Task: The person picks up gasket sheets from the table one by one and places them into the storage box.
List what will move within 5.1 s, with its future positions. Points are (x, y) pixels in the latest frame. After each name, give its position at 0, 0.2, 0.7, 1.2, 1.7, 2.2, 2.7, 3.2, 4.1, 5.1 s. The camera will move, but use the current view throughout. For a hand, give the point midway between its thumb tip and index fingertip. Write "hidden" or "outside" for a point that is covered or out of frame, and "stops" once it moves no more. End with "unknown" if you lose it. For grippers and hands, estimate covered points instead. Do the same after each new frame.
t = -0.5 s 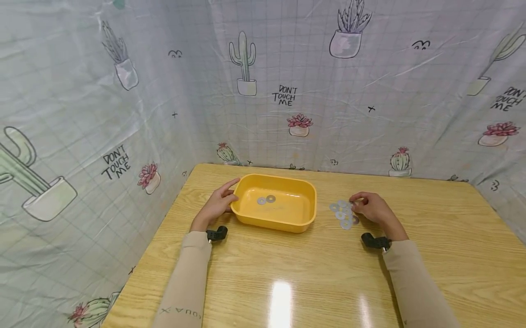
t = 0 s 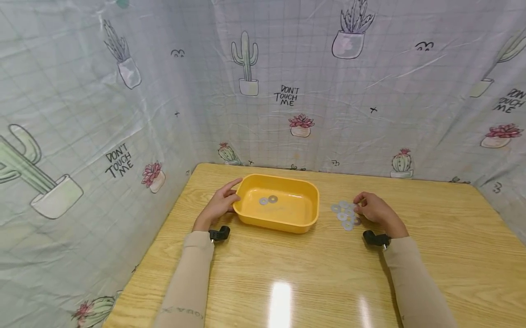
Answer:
round silver gasket washer: (353, 207) (353, 207) (353, 207) (353, 207) (356, 207) (356, 206) (355, 206) (355, 207) (359, 204) (348, 194)
right hand: (354, 207) (354, 208) (355, 207) (353, 205) (358, 208) (358, 208) (357, 208) (356, 208) (357, 204) (348, 192)

